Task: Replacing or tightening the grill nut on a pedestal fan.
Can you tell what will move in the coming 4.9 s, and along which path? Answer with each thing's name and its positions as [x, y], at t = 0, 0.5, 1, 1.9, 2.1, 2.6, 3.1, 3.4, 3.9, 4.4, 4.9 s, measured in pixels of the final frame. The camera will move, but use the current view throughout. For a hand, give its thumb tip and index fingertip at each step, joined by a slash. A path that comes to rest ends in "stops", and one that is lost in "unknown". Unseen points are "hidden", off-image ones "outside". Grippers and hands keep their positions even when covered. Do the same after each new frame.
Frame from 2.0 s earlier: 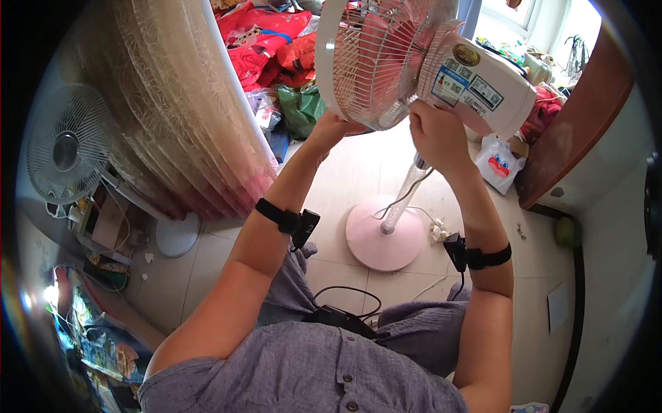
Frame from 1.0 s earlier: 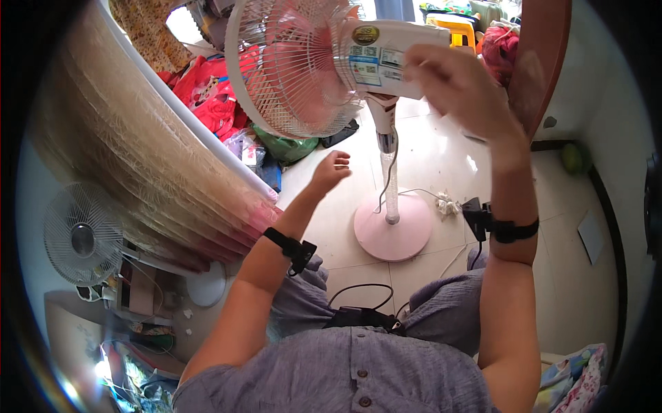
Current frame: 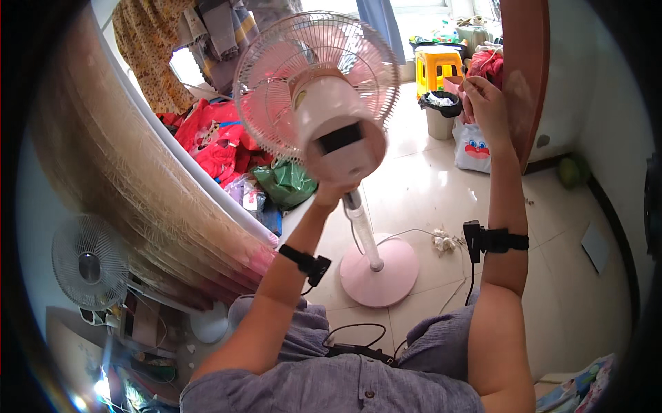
pink pedestal fan: [333, 134] [314, 138] [320, 136] [338, 138] [338, 138] [338, 138] [359, 135] [337, 134] [328, 136] [322, 140] [322, 139]
small cotton swab: [457, 78] [481, 66] [355, 81] [396, 36] [349, 70] [359, 51] [374, 33] [365, 71] [397, 89] [433, 107] [435, 126]
left hand: [355, 184]/[348, 158] [327, 183]/[344, 161] [318, 183]/[331, 157] [310, 152]/[312, 136] [312, 135]/[314, 132] [317, 136]/[320, 128] [330, 130]/[333, 126] [322, 130]/[327, 123] [329, 144]/[331, 133] [323, 155]/[325, 140] [336, 175]/[337, 157]
right hand: [462, 81]/[457, 87] [484, 65]/[481, 67] [362, 90]/[371, 92] [400, 42]/[409, 47] [359, 65]/[370, 66] [372, 43]/[384, 48] [373, 32]/[389, 38] [375, 68]/[389, 72] [405, 89]/[414, 93] [436, 112]/[447, 120] [438, 128]/[450, 132]

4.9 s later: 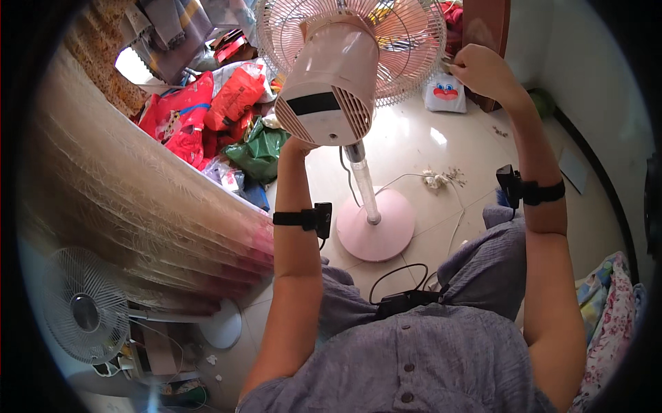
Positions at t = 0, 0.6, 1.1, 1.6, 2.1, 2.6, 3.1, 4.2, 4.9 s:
small cotton swab: [445, 64] [419, 79] [435, 89] [417, 90] [405, 82] [402, 79] [403, 76] [393, 79] [401, 79]
left hand: [340, 125]/[336, 107] [363, 130]/[355, 112] stops
right hand: [448, 65]/[457, 69] [426, 82]/[433, 84] [439, 92]/[446, 95] [421, 93]/[431, 99] [409, 86]/[417, 101] [402, 85]/[406, 101] [404, 79]/[403, 96] [398, 82]/[402, 93] [400, 86]/[401, 101]

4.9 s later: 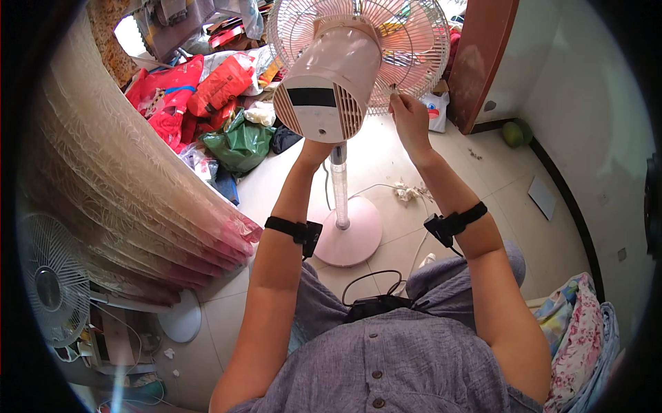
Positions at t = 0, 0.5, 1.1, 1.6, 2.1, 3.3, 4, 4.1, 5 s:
pink pedestal fan: [337, 81] [335, 81] [333, 79] [330, 81] [325, 82] [320, 82] [324, 80] stops
small cotton swab: [394, 90] [380, 87] [384, 79] [377, 85] [382, 115] [347, 116] [370, 108] [376, 117] [368, 102]
right hand: [392, 96]/[389, 111] [381, 95]/[380, 103] [383, 87]/[383, 95] [376, 91]/[378, 100] [374, 119]/[369, 133] [348, 124]/[350, 133] [373, 115]/[375, 124] [378, 124]/[380, 135] [370, 110]/[373, 120]

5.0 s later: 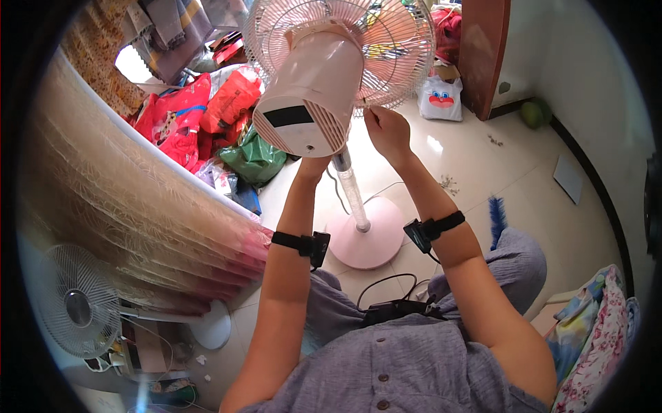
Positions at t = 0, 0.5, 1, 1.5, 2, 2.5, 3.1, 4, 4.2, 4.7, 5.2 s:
pink pedestal fan: [319, 91] [330, 89] [330, 86] [328, 91] [324, 90] [322, 90] [321, 91] [324, 90] [329, 85] stops
small cotton swab: [365, 103] [372, 107] [392, 106] [398, 103] [403, 93] [404, 85] [393, 81] [442, 19] [412, 29] [403, 14] [390, 16]
right hand: [369, 111]/[374, 121] [372, 113]/[377, 125] [391, 112]/[394, 125] [398, 110]/[403, 122] [402, 98]/[405, 108] [406, 90]/[409, 100] [404, 84]/[411, 86] [443, 22]/[454, 32] [420, 31]/[431, 39] [403, 17]/[414, 25] [395, 21]/[403, 27]

